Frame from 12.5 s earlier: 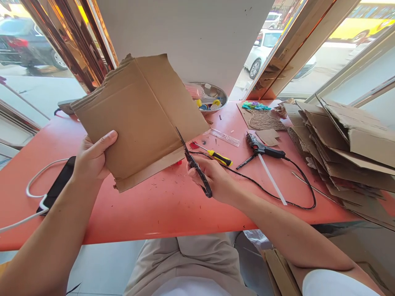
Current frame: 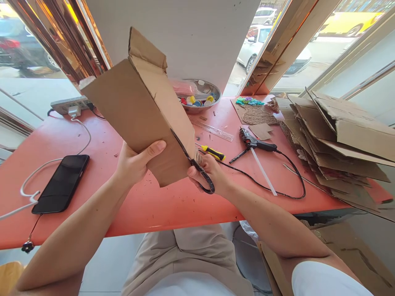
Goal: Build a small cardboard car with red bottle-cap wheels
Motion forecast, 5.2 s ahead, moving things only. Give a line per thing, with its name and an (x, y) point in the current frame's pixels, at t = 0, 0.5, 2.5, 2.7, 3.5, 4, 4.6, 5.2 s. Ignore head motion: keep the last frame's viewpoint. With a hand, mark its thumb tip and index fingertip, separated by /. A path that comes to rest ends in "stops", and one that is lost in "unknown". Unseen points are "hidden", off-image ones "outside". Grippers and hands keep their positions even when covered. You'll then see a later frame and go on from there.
brown cardboard sheet: (145, 109) (140, 116) hidden (164, 88) (161, 107) (170, 112) (171, 112) (185, 117)
black-handled scissors: (195, 164) (188, 156) (201, 142) (197, 147) (191, 151) (198, 143) (197, 146) (196, 150)
left hand: (171, 139)/(160, 116) (150, 121)/(142, 114) unknown
right hand: (182, 168)/(200, 182) (187, 164)/(191, 176) (193, 147)/(206, 158) (195, 151)/(207, 163) (187, 156)/(191, 165) (189, 150)/(195, 153) (197, 147)/(189, 157) (185, 158)/(197, 168)

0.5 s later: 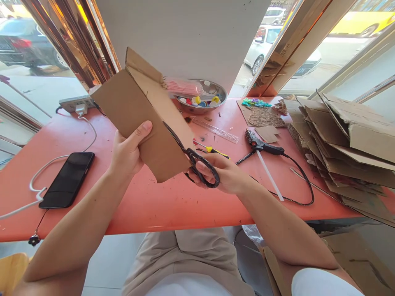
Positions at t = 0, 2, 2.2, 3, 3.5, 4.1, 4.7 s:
brown cardboard sheet: (147, 115) hidden (174, 87) (169, 107) (177, 112) (178, 112) (192, 117)
black-handled scissors: (193, 157) (207, 143) (203, 148) (196, 152) (204, 145) (202, 147) (202, 152)
right hand: (193, 166)/(195, 178) (200, 149)/(212, 159) (202, 153)/(212, 164) (193, 157)/(195, 166) (194, 151)/(200, 154) (203, 149)/(193, 158) (191, 159)/(202, 169)

